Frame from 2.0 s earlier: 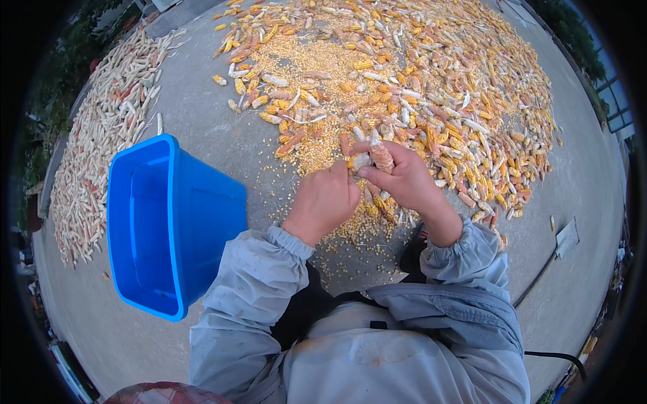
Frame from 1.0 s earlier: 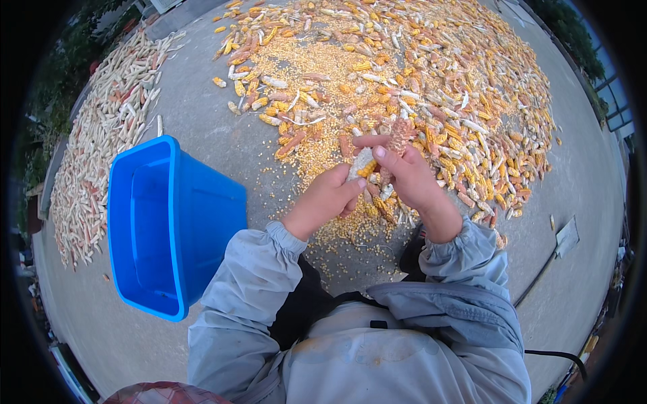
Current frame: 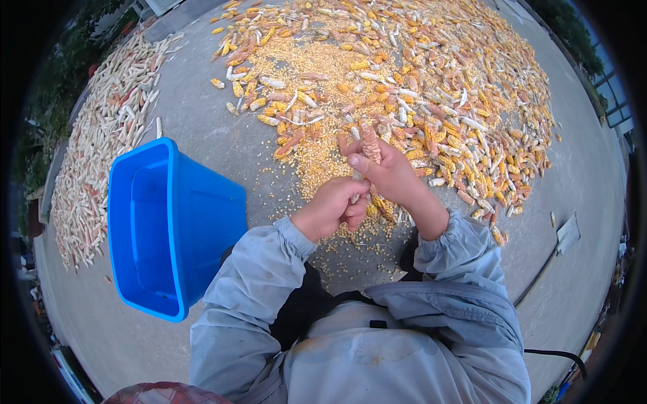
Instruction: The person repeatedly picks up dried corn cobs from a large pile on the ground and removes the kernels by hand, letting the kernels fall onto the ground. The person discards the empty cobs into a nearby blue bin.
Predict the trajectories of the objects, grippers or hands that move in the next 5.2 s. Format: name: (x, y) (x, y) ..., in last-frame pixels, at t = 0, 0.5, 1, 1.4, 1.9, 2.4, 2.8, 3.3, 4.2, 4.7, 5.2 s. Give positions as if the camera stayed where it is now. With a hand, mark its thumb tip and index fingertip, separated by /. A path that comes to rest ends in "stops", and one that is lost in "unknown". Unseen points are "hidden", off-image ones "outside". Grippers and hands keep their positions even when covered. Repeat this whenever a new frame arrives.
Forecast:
bare reddish corn cob: (370, 144) (379, 134) (374, 137) (369, 143) (368, 152) (375, 148) (384, 138) (379, 139) (402, 125) (404, 141) (423, 162)
white corn cob: (358, 182) (359, 172) (349, 165) (361, 180) (352, 177) (345, 167) (342, 165) (348, 172) (345, 168) (261, 157) hidden
left hand: (365, 183)/(360, 199) (363, 182)/(361, 199) (361, 178)/(359, 193) (366, 190)/(363, 204) (343, 156)/(358, 188) (332, 151)/(343, 185) (329, 150)/(338, 185) (336, 154)/(340, 192) (332, 154)/(332, 196) (263, 175)/(272, 161) (250, 169)/(256, 166)
right hand: (351, 157)/(352, 152) (355, 146)/(352, 147) (351, 153)/(347, 150) (349, 154)/(348, 143) (350, 169)/(348, 149) (353, 156)/(349, 147) (358, 150)/(351, 137) (355, 150)/(354, 142) (373, 130)/(367, 122) (382, 147)/(381, 133) (401, 167)/(397, 158)

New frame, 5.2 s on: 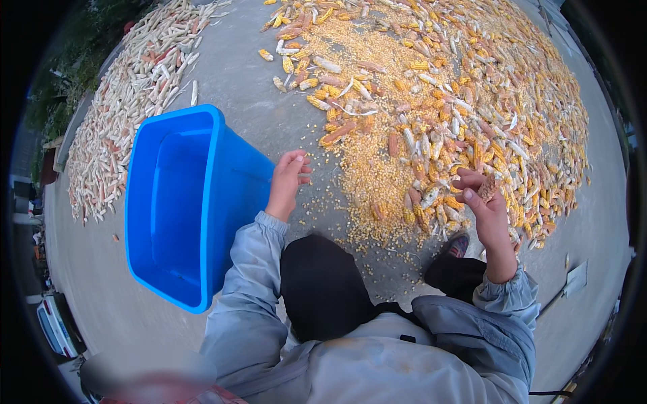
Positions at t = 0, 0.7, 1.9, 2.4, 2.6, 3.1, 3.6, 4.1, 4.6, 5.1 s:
bare reddish corn cob: (486, 191) (481, 205) (471, 153) (454, 155) (468, 143) (466, 151) (463, 166) (469, 178) stops
reddish corn cob with pale tip: (394, 144) (395, 134) (474, 237) (462, 215) (469, 234) (448, 191) (457, 200) (465, 210) stops
left hand: (299, 157)/(305, 154) (398, 151)/(387, 136) (420, 221)/(425, 226) (434, 210)/(425, 207) (430, 204)/(435, 231) (420, 190)/(404, 182) (418, 193)/(404, 179) (427, 205)/(410, 190) (424, 206)/(416, 183) (423, 205)/(420, 177)
right hand: (465, 191)/(462, 179) (461, 207)/(461, 199) (451, 156)/(433, 150) (434, 153)/(433, 148) (446, 143)/(434, 138) (446, 156)/(434, 140) (438, 173)/(427, 152) (445, 185)/(434, 152) (452, 186)/(437, 150) (440, 187)/(432, 154)

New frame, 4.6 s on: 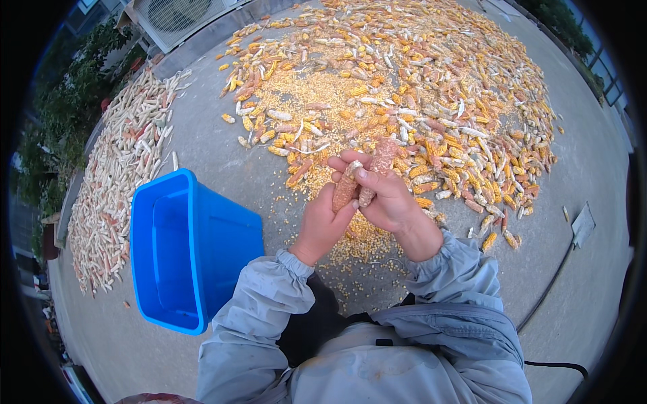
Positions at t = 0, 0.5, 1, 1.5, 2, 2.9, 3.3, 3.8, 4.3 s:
bare reddish corn cob: (379, 167) (374, 166) (379, 167) (376, 166) (381, 158) (426, 161) (454, 166) (406, 158) (378, 163)
reddish corn cob with pale tip: (346, 186) (346, 187) (339, 188) (331, 193) (340, 192) hidden hidden hidden hidden
reddish corn cob with patches of kernels: hidden hidden hidden hidden hidden (350, 229) (358, 208) (373, 169) (353, 181)
left hand: (354, 204)/(345, 188) (352, 203)/(347, 182) (341, 209)/(345, 215) (326, 195)/(343, 205) (321, 181)/(350, 198) (342, 211)/(344, 203) (355, 236)/(353, 233) (364, 160)/(379, 164) (353, 187)/(362, 199)
right hand: (358, 177)/(343, 155) (347, 181)/(338, 159) (356, 181)/(339, 161) (348, 185)/(340, 162) (358, 166)/(353, 156) (409, 156)/(398, 146) (439, 162)/(430, 154) (393, 161)/(378, 163) (365, 162)/(348, 163)

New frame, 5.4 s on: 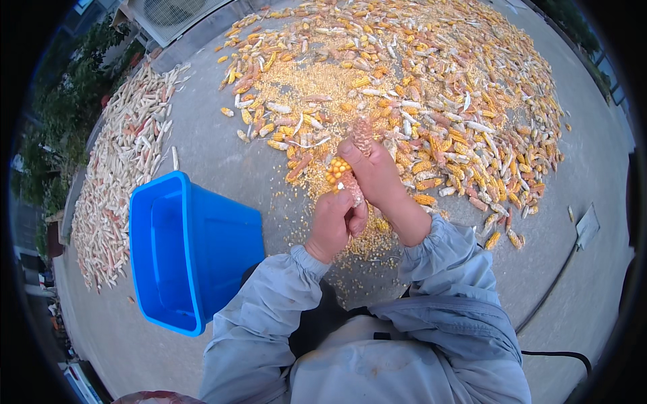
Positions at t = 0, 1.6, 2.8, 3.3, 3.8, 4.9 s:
bare reddish corn cob: (362, 139) (366, 146) (362, 150) stops
left hand: (345, 189)/(356, 213) (353, 195)/(349, 220) (347, 183)/(353, 198) (345, 179)/(359, 200) (353, 181)/(356, 198) (351, 182)/(352, 191)
right hand: (341, 144)/(334, 145) (342, 159)/(337, 162) (341, 157)/(334, 157) (337, 163)/(336, 156) (339, 155)/(340, 150) (341, 154)/(335, 148)

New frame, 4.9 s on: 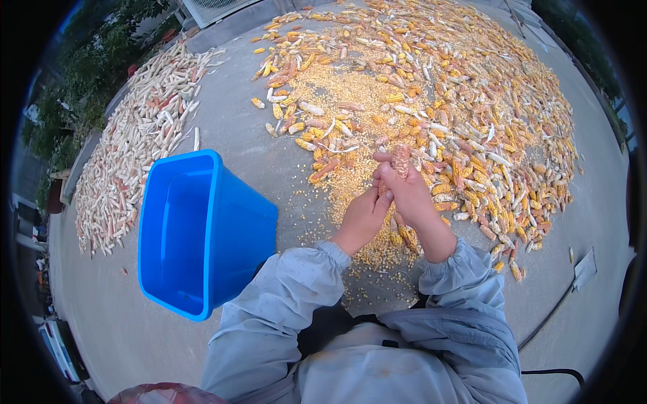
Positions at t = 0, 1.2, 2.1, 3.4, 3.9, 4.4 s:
bare reddish corn cob: (400, 164) (406, 153) (390, 168) (390, 185) (392, 169) (394, 166)
reddish corn cob with patches of kernels: (383, 189) (391, 196) (368, 177) (365, 183) (376, 195) (381, 207)
left hand: (388, 191)/(385, 200) (387, 193)/(397, 224) (377, 189)/(385, 202) (377, 186)/(379, 168) (383, 203)/(378, 209) (378, 196)/(381, 229)
right hand: (386, 163)/(378, 157) (390, 156)/(378, 152) (377, 169)/(364, 178) (381, 174)/(369, 177) stops

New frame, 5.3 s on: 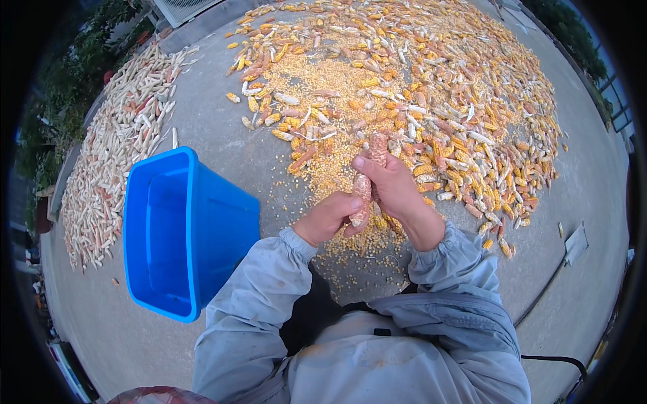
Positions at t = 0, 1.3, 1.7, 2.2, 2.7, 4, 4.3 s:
bare reddish corn cob: (378, 153) (412, 169) (428, 181) (442, 187) (434, 165) (365, 143) (361, 144)
corn cob with rows of yellow kernels: hidden (329, 145) (329, 145) (357, 150) (372, 156) (354, 182) (349, 174)
left hand: (357, 194)/(357, 226) (252, 174)/(258, 170) (318, 172)/(315, 163) (361, 173)/(361, 167) (374, 178)/(373, 171) (368, 209)/(361, 207) (359, 190)/(355, 182)
right hand: (359, 160)/(354, 160) (397, 171)/(391, 165) (416, 181)/(412, 179) (430, 190)/(427, 186) (428, 155)/(415, 149) (343, 144)/(343, 137) (343, 142)/(339, 134)

